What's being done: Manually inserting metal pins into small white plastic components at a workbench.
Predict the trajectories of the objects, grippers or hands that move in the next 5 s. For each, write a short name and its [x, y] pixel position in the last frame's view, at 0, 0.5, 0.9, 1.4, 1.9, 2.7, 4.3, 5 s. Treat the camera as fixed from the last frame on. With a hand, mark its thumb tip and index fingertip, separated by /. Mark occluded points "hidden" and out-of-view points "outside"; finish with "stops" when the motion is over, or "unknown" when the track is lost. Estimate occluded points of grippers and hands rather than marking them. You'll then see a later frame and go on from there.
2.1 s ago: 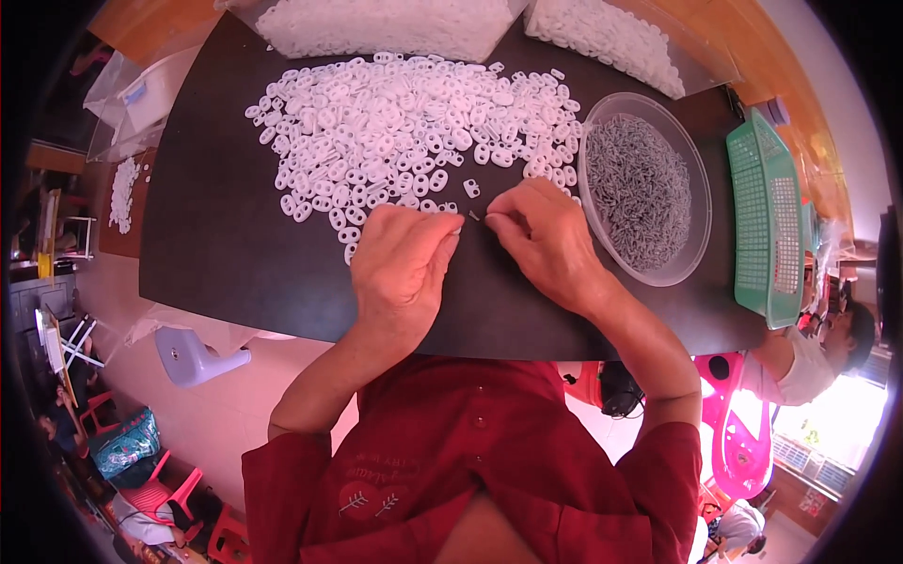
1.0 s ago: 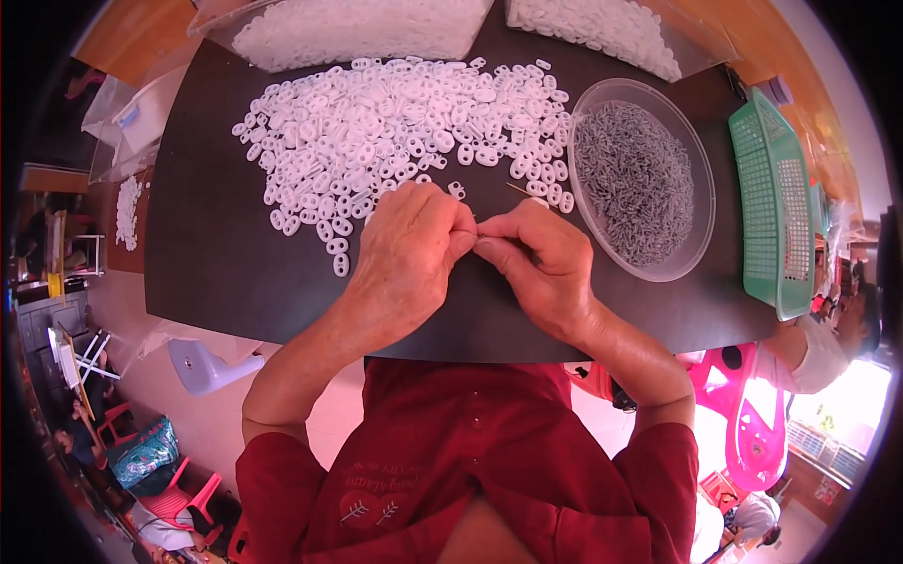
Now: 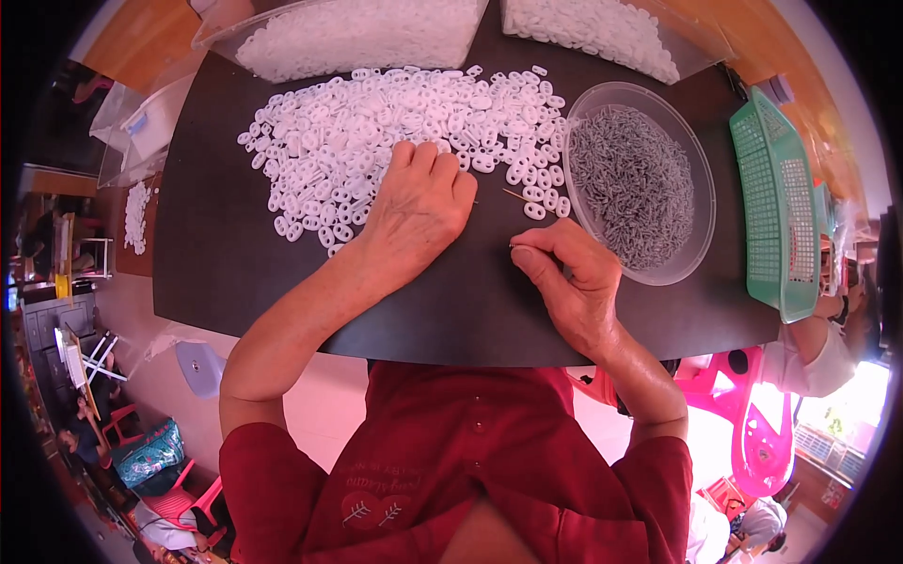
small white plastic insert: hidden hidden hidden [488, 254] [474, 246] [461, 256] stops
small metal spring pin: hidden hidden hidden [492, 252] [484, 246] [479, 256] [476, 261] [467, 261]
left hand: [446, 200]/[454, 193] [452, 212]/[455, 199] [460, 227]/[468, 217] [492, 268]/[479, 231] [472, 256]/[474, 237] [461, 259]/[467, 245] [464, 258]/[469, 250] [456, 266]/[456, 252]
right hand: [523, 255]/[523, 245] [521, 247]/[520, 237] [526, 238]/[525, 229] [503, 256]/[499, 248] [498, 254]/[491, 247] [491, 264]/[488, 257] [488, 268]/[485, 263] [474, 269]/[473, 260]

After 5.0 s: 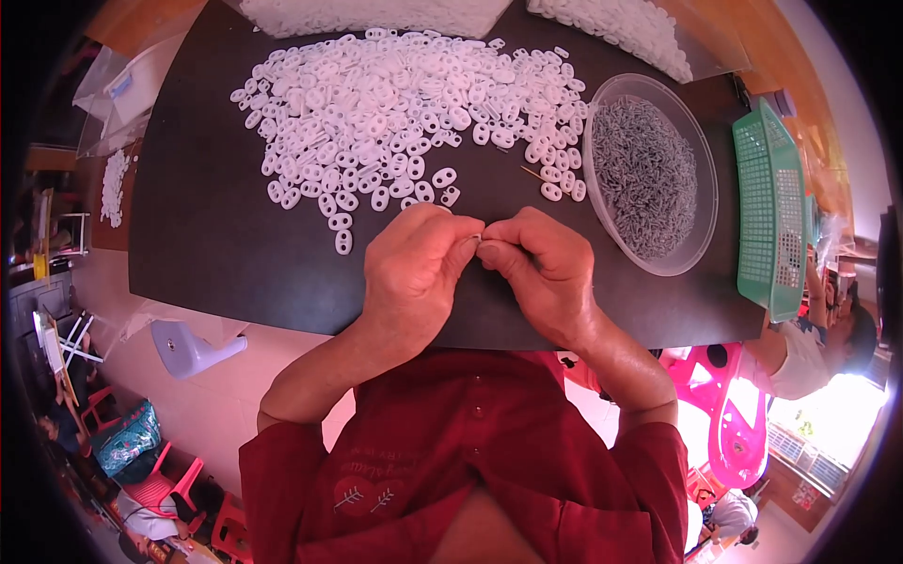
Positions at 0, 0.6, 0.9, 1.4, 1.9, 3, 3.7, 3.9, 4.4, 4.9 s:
small white plastic insert: [476, 237] [458, 253] [413, 236] [408, 230] [456, 224] [475, 240] [488, 246] [494, 247] [483, 241] [480, 240]
small metal spring pin: [481, 238] [464, 252] [426, 233] [420, 227] [466, 223] [487, 238] [500, 244] [503, 245] [495, 234] [489, 233]
white oval two-hole shell: [444, 178] [444, 178] [444, 178] [458, 176] [491, 226] [504, 232] [514, 231] [516, 226] [509, 217] [498, 221]
left hand: [469, 243]/[473, 228] [457, 253]/[459, 243] [411, 237]/[413, 223] [405, 230]/[409, 217] [449, 221]/[459, 218] [469, 237]/[483, 228] [484, 243]/[498, 234] [485, 246]/[495, 232] [483, 246]/[487, 224] [481, 244]/[482, 227]
right hand: [487, 247]/[488, 238] [477, 254]/[476, 250] [477, 186]/[468, 164] [469, 180]/[471, 171] [498, 240]/[502, 219] [509, 235]/[510, 221] [521, 236]/[514, 215] [523, 230]/[517, 208] [524, 218]/[516, 203] [514, 221]/[508, 206]

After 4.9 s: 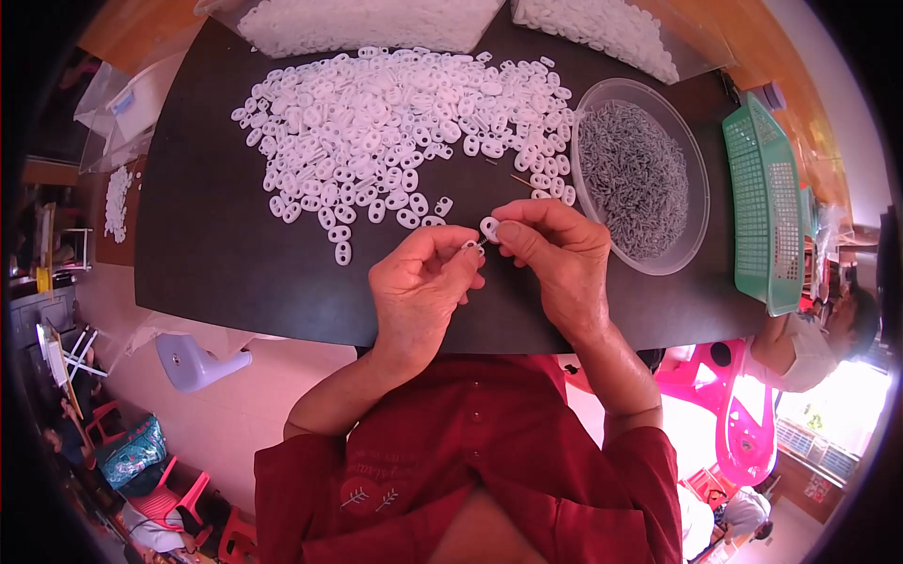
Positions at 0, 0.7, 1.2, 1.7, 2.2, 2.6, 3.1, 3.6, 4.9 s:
small white plastic insert: [473, 248] [473, 249] [474, 247] [474, 247] [474, 249] [478, 249] [480, 255] [479, 260] [460, 281]
white oval two-hole shell: [490, 228] [490, 230] [490, 228] [485, 233] [477, 240] [480, 238] [481, 244] [479, 248] [461, 275]
left hand: [474, 251]/[474, 236] [472, 251]/[472, 239] [472, 248]/[474, 237] [474, 248]/[477, 238] [475, 253]/[472, 218] [469, 250]/[471, 216] [468, 254]/[473, 227] [465, 258]/[468, 227] [444, 274]/[454, 256]
right hand: [505, 229]/[499, 214] [502, 232]/[498, 217] [503, 230]/[499, 215] [501, 237]/[496, 222] [494, 245]/[487, 229] [483, 265]/[483, 224] [486, 263]/[493, 228] [475, 268]/[489, 231] [457, 284]/[471, 263]

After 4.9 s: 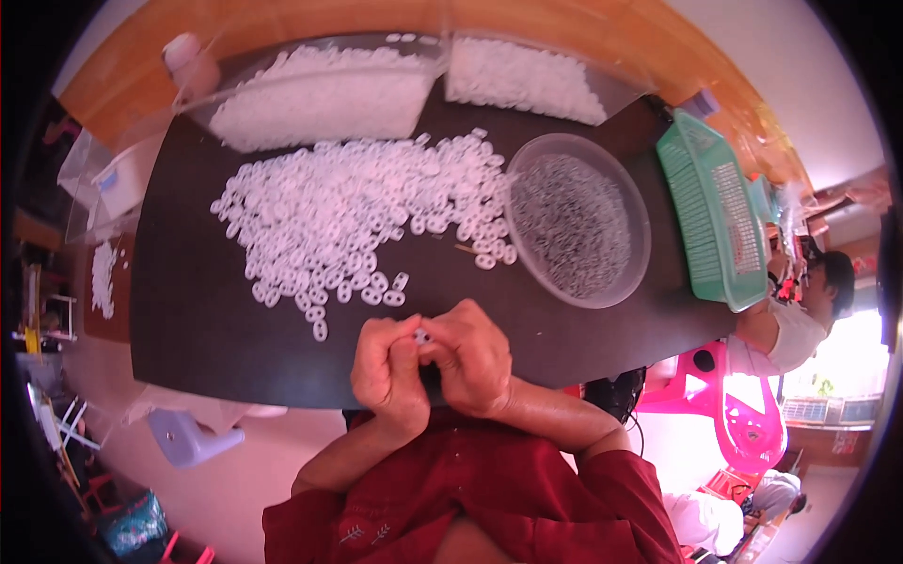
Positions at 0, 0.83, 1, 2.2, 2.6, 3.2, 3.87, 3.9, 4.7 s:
small white plastic insert: [401, 281] [401, 281] [402, 281] [429, 332] [450, 324] [474, 319] [445, 317] [448, 316] hidden
left hand: [407, 336]/[414, 320] [374, 298]/[378, 288] [366, 300]/[369, 290] [423, 336]/[421, 337] [366, 281]/[368, 270] [315, 278]/[320, 260] [447, 325]/[443, 314] [445, 324]/[442, 314] [440, 314]/[440, 307]
right hand: [421, 343]/[428, 324] [459, 208]/[439, 200] [424, 272]/[408, 265] [438, 343]/[437, 332] [461, 327]/[457, 319] [487, 313]/[481, 306] [461, 318]/[462, 309] [461, 319]/[461, 310] [555, 239]/[541, 233]

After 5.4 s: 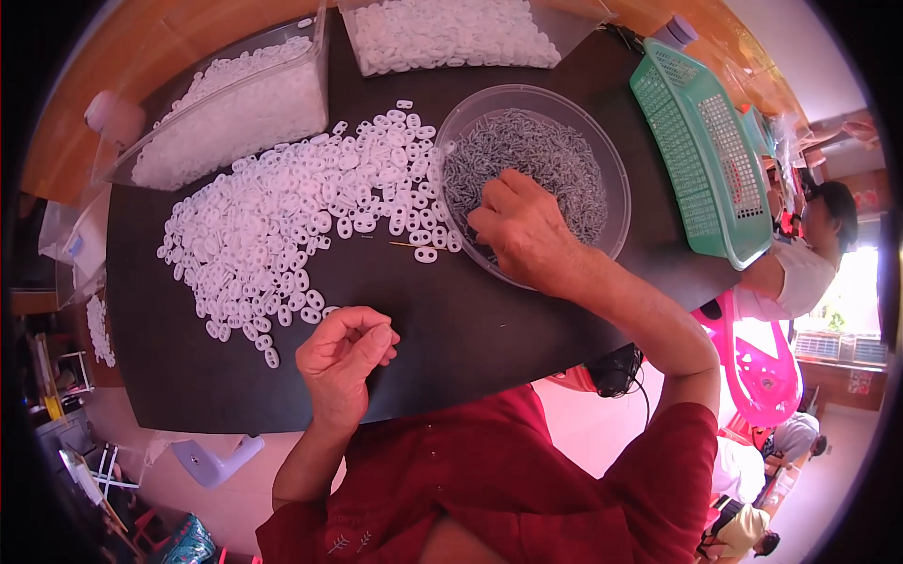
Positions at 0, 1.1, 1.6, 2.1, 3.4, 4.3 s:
small white plastic insert: hidden [378, 332] [376, 330] [373, 331] [368, 328] [290, 345]
small metal spring pin: hidden [391, 330] [388, 327] [387, 327] [377, 327] [299, 339]
left hand: [382, 328]/[380, 319] [373, 335]/[381, 326] [375, 337]/[380, 324] [374, 339]/[376, 323] [366, 333]/[369, 318] [285, 349]/[289, 334]
right hand: [491, 232]/[491, 229] [404, 333]/[397, 324] [402, 328]/[395, 324] [399, 329]/[394, 324] [393, 325]/[387, 317] [360, 308]/[343, 292]

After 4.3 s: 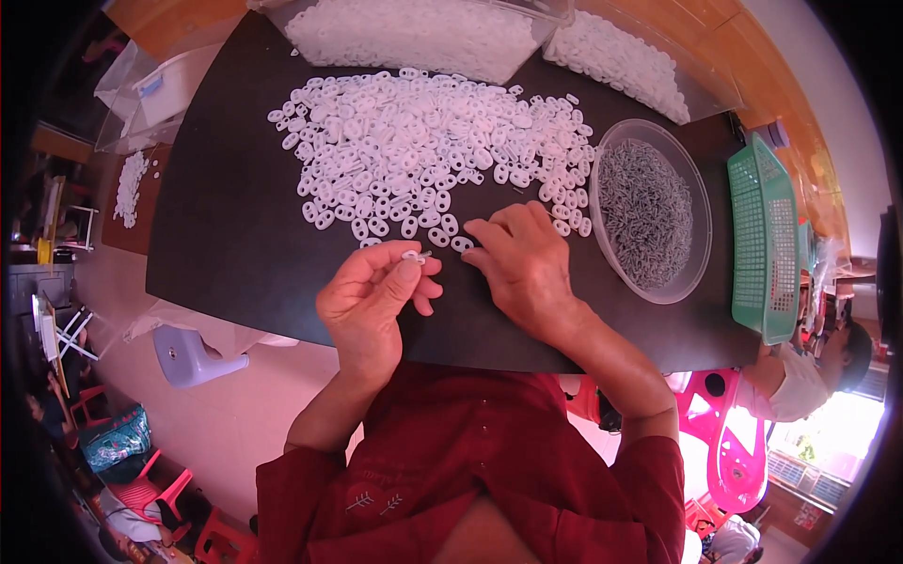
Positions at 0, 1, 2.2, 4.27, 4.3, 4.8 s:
small white plastic insert: [413, 257] [486, 269] [491, 278] [501, 282] stops
small metal spring pin: [426, 254] [498, 268] [506, 277] hidden hidden hidden
white oval two-hole shell: [461, 244] [509, 273] [519, 266] [505, 271] [505, 271] [499, 274]
left hand: [410, 258]/[413, 246] [481, 269]/[487, 259] [489, 280]/[492, 267] [490, 278]/[493, 252] [490, 280]/[493, 254] [487, 284]/[488, 262]
right hand: [480, 252]/[476, 230] [514, 275]/[513, 255] [526, 262]/[518, 244] [500, 294]/[512, 259] stops

